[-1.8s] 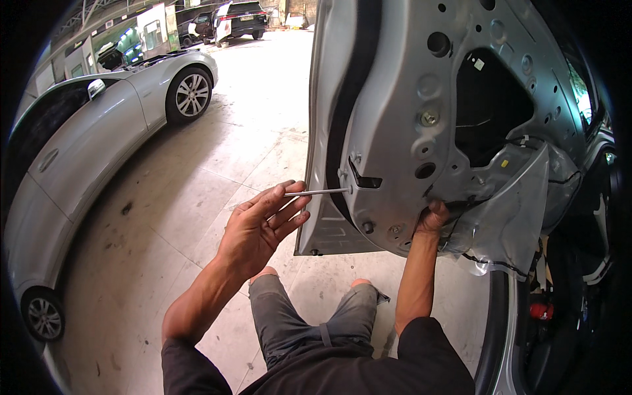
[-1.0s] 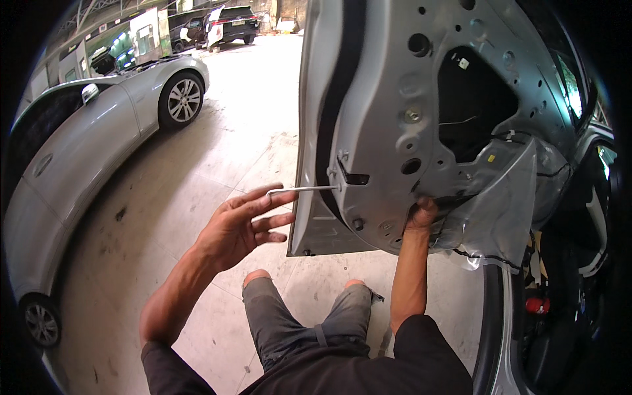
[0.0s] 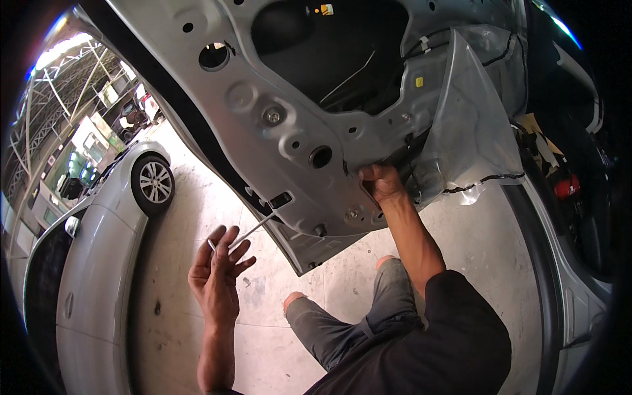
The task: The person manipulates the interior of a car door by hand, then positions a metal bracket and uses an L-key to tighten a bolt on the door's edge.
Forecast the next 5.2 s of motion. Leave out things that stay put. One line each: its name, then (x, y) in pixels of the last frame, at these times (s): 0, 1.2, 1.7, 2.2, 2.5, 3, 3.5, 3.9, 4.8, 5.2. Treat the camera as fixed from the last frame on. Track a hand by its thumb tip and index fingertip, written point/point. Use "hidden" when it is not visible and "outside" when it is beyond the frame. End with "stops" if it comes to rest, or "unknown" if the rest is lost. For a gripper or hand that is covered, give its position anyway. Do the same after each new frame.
silver L-shaped key wrench: (251, 231) (250, 241) (252, 229) (247, 228) (255, 231) (251, 231) (186, 264) (259, 248) (227, 218) (228, 220)
left hand: (218, 244)/(217, 224) (228, 261)/(260, 247) (227, 242)/(234, 219) (209, 233)/(222, 217) (227, 232)/(247, 222) (238, 240)/(240, 242) (197, 255)/(207, 264) (234, 264)/(250, 273) (216, 256)/(194, 224) (212, 240)/(202, 229)
right hand: (361, 175)/(352, 143) (362, 177)/(351, 146) (362, 174)/(351, 144) (364, 175)/(353, 144) (362, 175)/(352, 144) (364, 175)/(350, 143) (368, 174)/(364, 167) (271, 253)/(260, 235) (240, 205)/(224, 207) (234, 206)/(216, 214)

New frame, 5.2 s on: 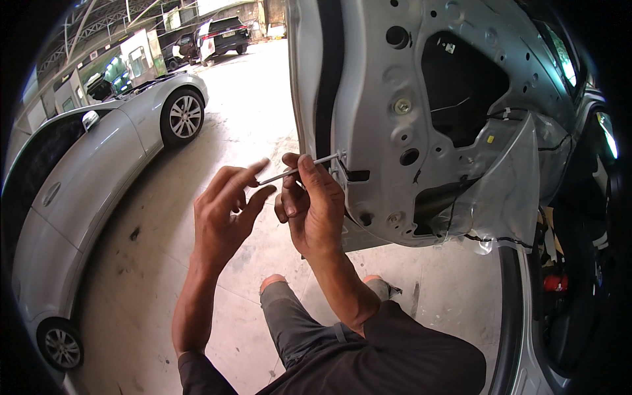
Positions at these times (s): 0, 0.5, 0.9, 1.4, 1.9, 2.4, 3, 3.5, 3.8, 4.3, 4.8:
silver L-shaped key wrench: (296, 171) (301, 162) (297, 169) (295, 171) (295, 165) (296, 170) (283, 166) (281, 169) (291, 164) (290, 170) (293, 166)
left hand: (270, 183)/(265, 168) (262, 175)/(267, 148) (259, 186)/(275, 183) (262, 186)/(259, 165) (242, 170)/(247, 163) (260, 184)/(258, 154) (240, 177)/(254, 179) (254, 187)/(241, 169) (255, 175)/(261, 164) (240, 177)/(273, 159) (271, 186)/(267, 147)
right hand: (312, 161)/(286, 160) (317, 157)/(289, 152) (321, 160)/(290, 154) (319, 163)/(292, 154) (316, 163)/(294, 152) (320, 161)/(292, 152) (306, 163)/(282, 152) (310, 160)/(279, 150) (312, 157)/(282, 147) (313, 159)/(285, 153) (322, 159)/(290, 145)

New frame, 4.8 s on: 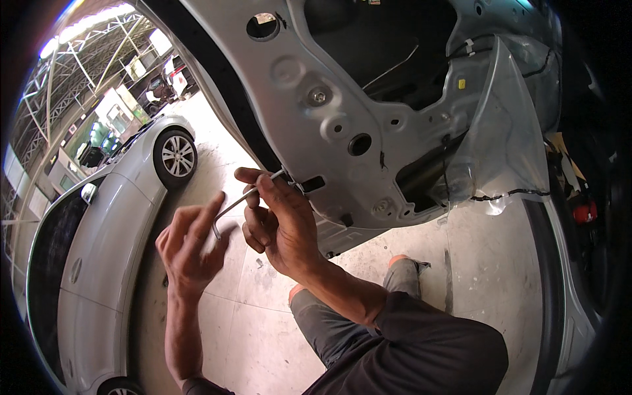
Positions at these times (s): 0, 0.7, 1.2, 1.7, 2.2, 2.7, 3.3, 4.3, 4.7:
silver L-shaped key wrench: (245, 197) (246, 199) (252, 201) (257, 195) (258, 198) (259, 191) (263, 199) (256, 191) (262, 189)
left hand: (229, 224)/(212, 191) (229, 215)/(222, 207) (234, 227)/(236, 213) (233, 213)/(228, 226) (250, 243)/(250, 244) (229, 212)/(241, 216) (259, 236)/(237, 223) (231, 197)/(238, 218) (245, 210)/(228, 217)
right hand: (271, 179)/(240, 175) (269, 178)/(239, 177) (275, 182)/(242, 180) (279, 177)/(251, 172) (289, 175)/(255, 169) (299, 171)/(267, 165) (295, 174)/(267, 172) stops

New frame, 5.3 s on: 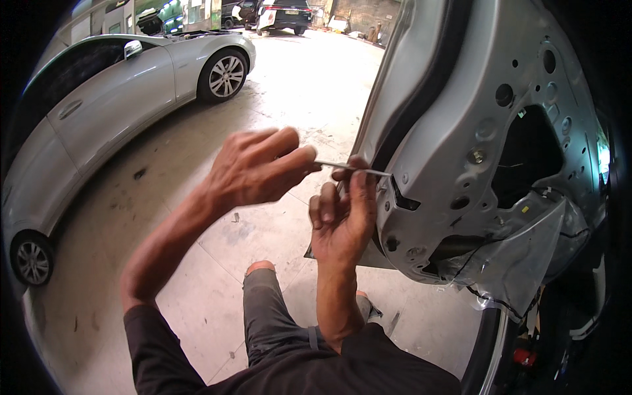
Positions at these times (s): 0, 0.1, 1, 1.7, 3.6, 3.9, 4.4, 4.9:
silver L-shaped key wrench: (350, 168) (340, 179) (339, 191) (340, 185) (339, 186) (339, 187) (340, 183) (339, 182)
left hand: (310, 171)/(302, 162) (308, 190)/(299, 183) (300, 158)/(295, 208) (302, 148)/(310, 191) (308, 197)/(301, 187) (306, 196)/(294, 183) (320, 179)/(296, 188) (310, 173)/(296, 200)
right hand: (367, 176)/(352, 160) (358, 183)/(343, 169) (359, 193)/(346, 183) (364, 183)/(345, 164) (356, 186)/(337, 176) (356, 186)/(337, 175) (358, 184)/(340, 172) (363, 184)/(346, 173)

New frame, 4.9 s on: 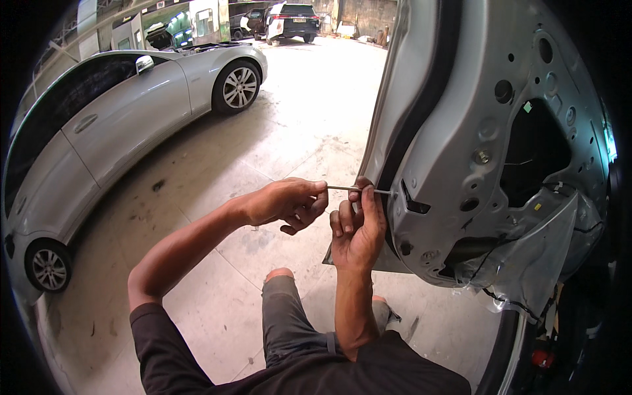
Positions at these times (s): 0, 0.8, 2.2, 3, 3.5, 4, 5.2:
silver L-shaped key wrench: (352, 189) (356, 193) (366, 194) (364, 196) (355, 198) (357, 193) (355, 187)
left hand: (323, 182)/(310, 208) (330, 201)/(315, 187) (340, 202)/(330, 198) (337, 207)/(322, 202) (328, 207)/(315, 200) (333, 204)/(317, 202) (331, 203)/(321, 198)
right hand: (375, 190)/(358, 180) (378, 193)/(364, 184) (464, 251)/(459, 215) (461, 237)/(465, 206) (463, 238)/(474, 201) (468, 226)/(468, 196) (371, 187)/(353, 179)

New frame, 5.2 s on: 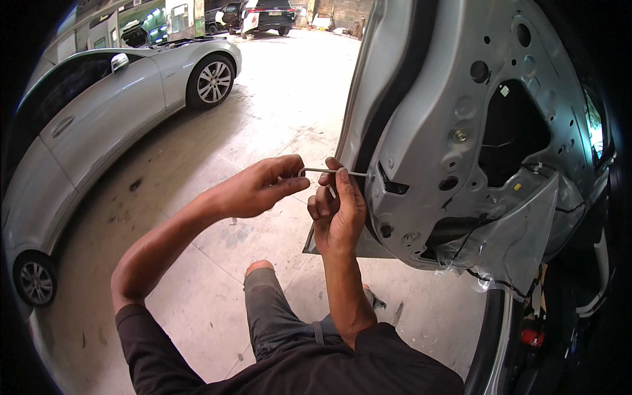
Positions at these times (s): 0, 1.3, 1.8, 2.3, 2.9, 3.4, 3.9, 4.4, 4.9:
silver L-shaped key wrench: (332, 172) (319, 173) (320, 176) (320, 181) (321, 179) (326, 176) (332, 172) (331, 184) (328, 175)
left hand: (308, 188)/(298, 185) (284, 180)/(281, 208) (277, 180)/(291, 158) (294, 206)/(294, 167) (293, 178)/(292, 180) (296, 184)/(296, 180) (296, 179)/(306, 167) (297, 193)/(305, 182) (295, 186)/(287, 180)
right hand: (348, 171)/(329, 164) (340, 174)/(314, 169) (344, 175)/(318, 164) (346, 177)/(327, 165) (337, 175)/(319, 165) (347, 177)/(327, 164) stops

